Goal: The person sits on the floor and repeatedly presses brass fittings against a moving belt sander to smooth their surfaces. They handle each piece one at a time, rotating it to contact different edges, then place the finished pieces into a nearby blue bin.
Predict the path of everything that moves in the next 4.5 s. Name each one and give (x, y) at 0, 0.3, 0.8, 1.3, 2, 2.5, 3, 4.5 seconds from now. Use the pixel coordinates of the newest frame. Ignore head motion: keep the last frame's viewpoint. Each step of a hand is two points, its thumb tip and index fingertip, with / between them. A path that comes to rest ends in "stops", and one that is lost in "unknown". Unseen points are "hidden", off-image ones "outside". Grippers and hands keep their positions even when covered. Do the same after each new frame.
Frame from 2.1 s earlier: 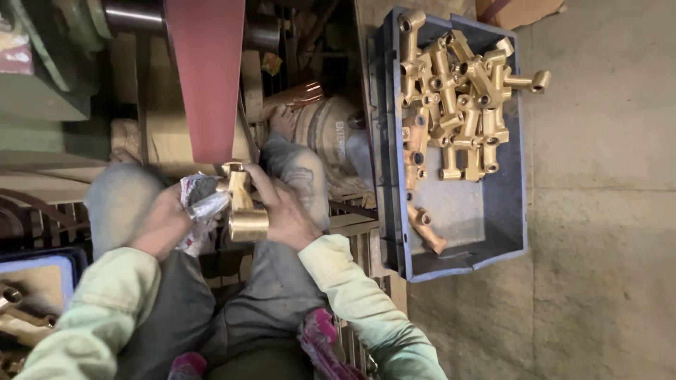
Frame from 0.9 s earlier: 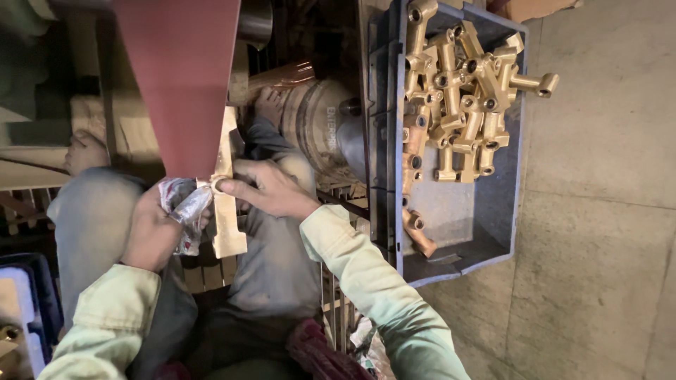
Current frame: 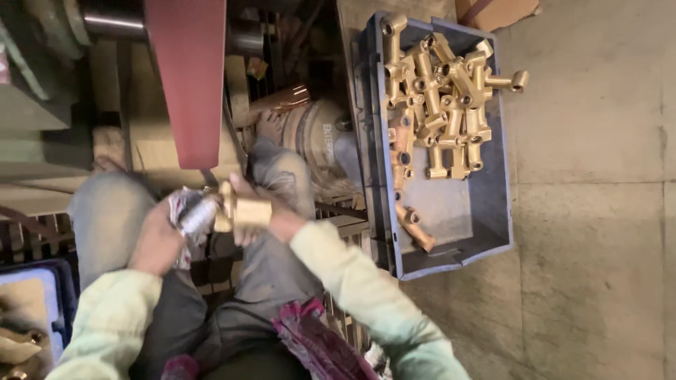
brass faucet fitting: (235, 208) (231, 234) (227, 187) (228, 173) (224, 176) (231, 196) (236, 246) (224, 180)
crumpled silvery rag pad: (192, 216) (190, 248) (194, 205) (192, 202) (191, 200) (197, 211) (210, 279) (191, 197)
left hand: (202, 211)/(200, 197) (207, 244)/(206, 224) (206, 197)/(210, 187) (205, 194)/(206, 182) (204, 192)/(205, 178) (198, 211)/(203, 199) (228, 280)/(215, 250) (202, 183)/(206, 187)
right hand: (227, 179)/(225, 202) (248, 256)/(254, 206) (233, 209)/(228, 161) (228, 205)/(228, 169) (229, 172)/(224, 164) (235, 171)/(216, 190) (231, 272)/(251, 234) (221, 168)/(224, 159)

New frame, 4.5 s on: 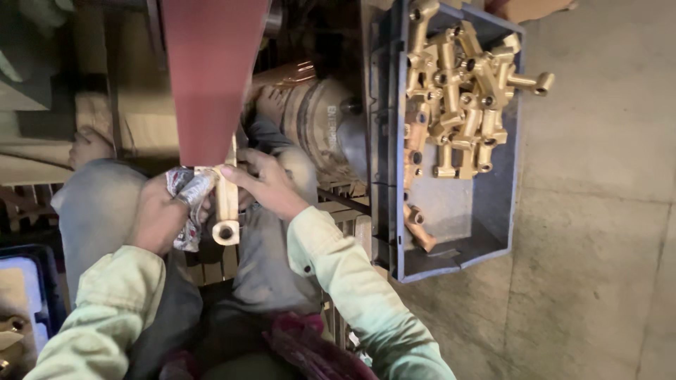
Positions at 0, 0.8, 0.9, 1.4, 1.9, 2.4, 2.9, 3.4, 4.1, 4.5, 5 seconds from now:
brass faucet fitting: (227, 182) (265, 318) (263, 286) (234, 187) (249, 192) (242, 232) (230, 200) (233, 194) (231, 179) (226, 188) (224, 185)
crumpled silvery rag pad: (191, 198) (204, 339) (202, 306) (193, 206) (217, 190) (197, 245) (188, 215) (189, 210) (188, 210) (188, 211) (183, 213)
left hand: (204, 184)/(208, 188) (220, 344)/(224, 290) (222, 311)/(219, 263) (209, 195)/(210, 190) (226, 194)/(218, 191) (211, 240)/(219, 220) (205, 213)/(205, 194) (209, 202)/(207, 194) (204, 199)/(207, 193) (200, 198)/(207, 194) (198, 197)/(205, 191)
right hand: (226, 171)/(227, 158) (259, 323)/(270, 300) (251, 292)/(260, 264) (234, 186)/(233, 158) (251, 178)/(240, 178) (254, 255)/(263, 218) (243, 212)/(237, 178) (230, 209)/(231, 170) (224, 198)/(221, 169) (221, 187)/(218, 174) (216, 195)/(215, 173)

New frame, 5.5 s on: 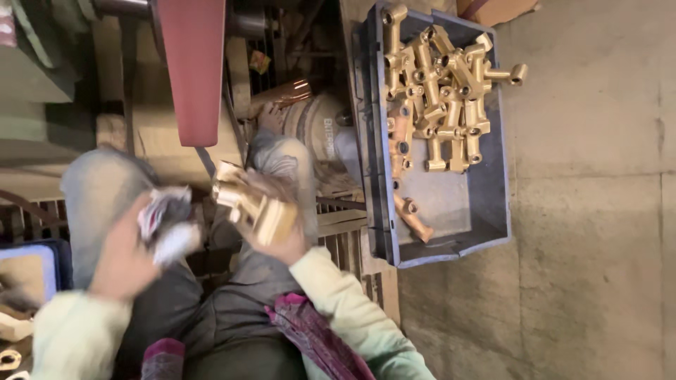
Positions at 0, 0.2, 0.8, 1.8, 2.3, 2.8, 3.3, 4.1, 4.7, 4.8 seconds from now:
brass faucet fitting: (249, 201) (236, 236) (225, 234) (215, 158) (209, 162) (217, 170) (215, 156) (167, 164) (179, 157) (178, 156)
crumpled silvery rag pad: (170, 224) (189, 296) (137, 271) (155, 176) (153, 184) (155, 185) (159, 175) (99, 183) (120, 176) (121, 174)
left hand: (197, 233)/(179, 192) (224, 309)/(192, 240) (161, 272)/(158, 229) (169, 177)/(161, 145) (159, 173)/(159, 153) (165, 188)/(158, 145) (174, 170)/(163, 144) (99, 191)/(109, 154) (114, 178)/(121, 140) (117, 175)/(121, 141)
right hand: (231, 217)/(243, 182) (234, 250)/(253, 217) (269, 250)/(270, 211) (255, 169)/(267, 147) (248, 157)/(262, 148) (258, 182)/(269, 161) (256, 168)/(271, 152) (239, 155)/(235, 153) (243, 139)/(239, 143) (243, 138)/(239, 139)

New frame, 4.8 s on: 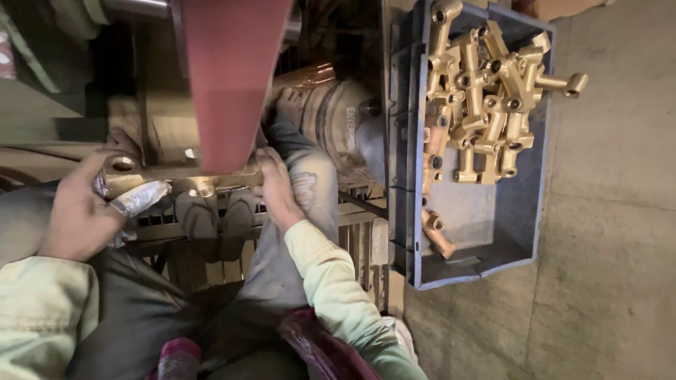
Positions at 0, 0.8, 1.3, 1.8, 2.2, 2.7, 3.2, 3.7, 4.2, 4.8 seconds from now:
brass faucet fitting: (192, 176) (193, 189) (197, 184) (282, 249) (234, 292) (247, 216) (241, 188) (240, 183) (234, 182) (234, 211)
crumpled silvery rag pad: (132, 201) (131, 218) (134, 210) (220, 338) (186, 312) (170, 235) (175, 210) (183, 216) (168, 220) (171, 240)
left hand: (128, 201)/(132, 164) (136, 220)/(135, 180) (142, 196)/(137, 174) (223, 318)/(230, 293) (187, 315)/(205, 276) (167, 243)/(181, 204) (178, 205)/(172, 170) (167, 208)/(177, 172) (173, 206)/(183, 186) (158, 239)/(164, 195)
right hand: (262, 154)/(258, 151) (259, 167)/(253, 168) (266, 149)/(263, 145) (271, 279)/(266, 249) (276, 322)/(261, 259) (289, 227)/(301, 202) (281, 194)/(292, 169) (277, 195)/(289, 169) (274, 193)/(289, 183) (278, 210)/(289, 187)

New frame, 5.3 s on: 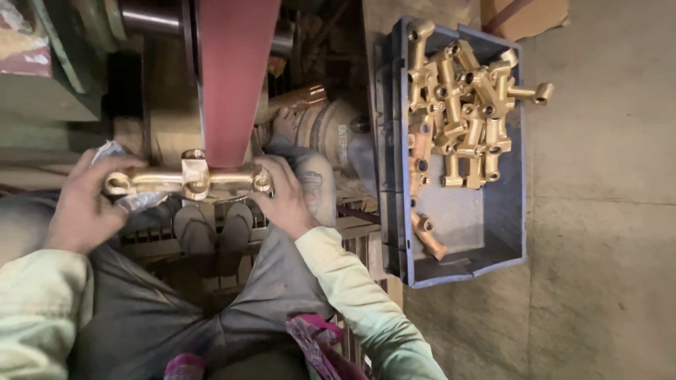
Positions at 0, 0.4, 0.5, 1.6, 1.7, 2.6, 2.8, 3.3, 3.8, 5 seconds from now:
brass faucet fitting: (193, 179) (193, 178) (192, 174) (183, 188) (186, 221) hidden hidden hidden hidden hidden
brass faucet fitting: hidden hidden hidden hidden hidden (428, 140) (428, 140) (435, 144) (420, 250) (250, 190)
crumpled silvery rag pad: (131, 194) (140, 202) (138, 201) (127, 209) (113, 240) hidden hidden hidden (115, 292) (213, 205)
left hand: (121, 205)/(136, 164) (136, 195)/(135, 162) (135, 197)/(136, 163) (133, 208)/(102, 170) (133, 238)/(88, 191) (316, 158)/(317, 121) (325, 164)/(328, 116) (328, 139)/(328, 109) (295, 180)/(291, 156) (227, 196)/(230, 188)
right hand: (247, 192)/(257, 160) (239, 190)/(256, 163) (239, 186)/(255, 163) (254, 206)/(260, 177) (266, 226)/(269, 206) (445, 184)/(454, 177) (426, 172)/(432, 165) (425, 175)/(436, 170) (383, 249)/(407, 227) (251, 200)/(252, 160)

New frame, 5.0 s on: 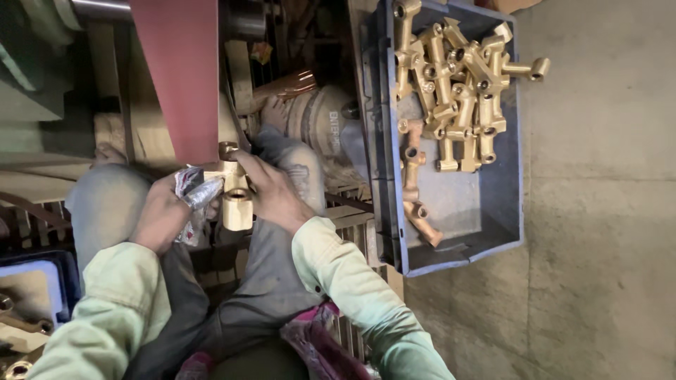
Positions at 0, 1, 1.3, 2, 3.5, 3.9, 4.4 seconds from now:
brass faucet fitting: (232, 182) (235, 175) (245, 217) (244, 274) (226, 186) (198, 206) (179, 176)
crumpled silvery rag pad: (196, 198) (197, 193) (202, 232) (161, 295) (211, 201) (112, 248) (107, 195)
left hand: (210, 188)/(214, 180) (210, 180)/(214, 173) (214, 236)/(208, 207) (171, 285)/(172, 251) (203, 170)/(213, 159) (138, 238)/(117, 211) (127, 191)/(101, 178)
right hand: (236, 191)/(233, 150) (226, 188)/(230, 142) (238, 227)/(237, 185) (267, 302)/(264, 231) (222, 207)/(253, 195) (268, 194)/(261, 172) (238, 162)/(227, 161)

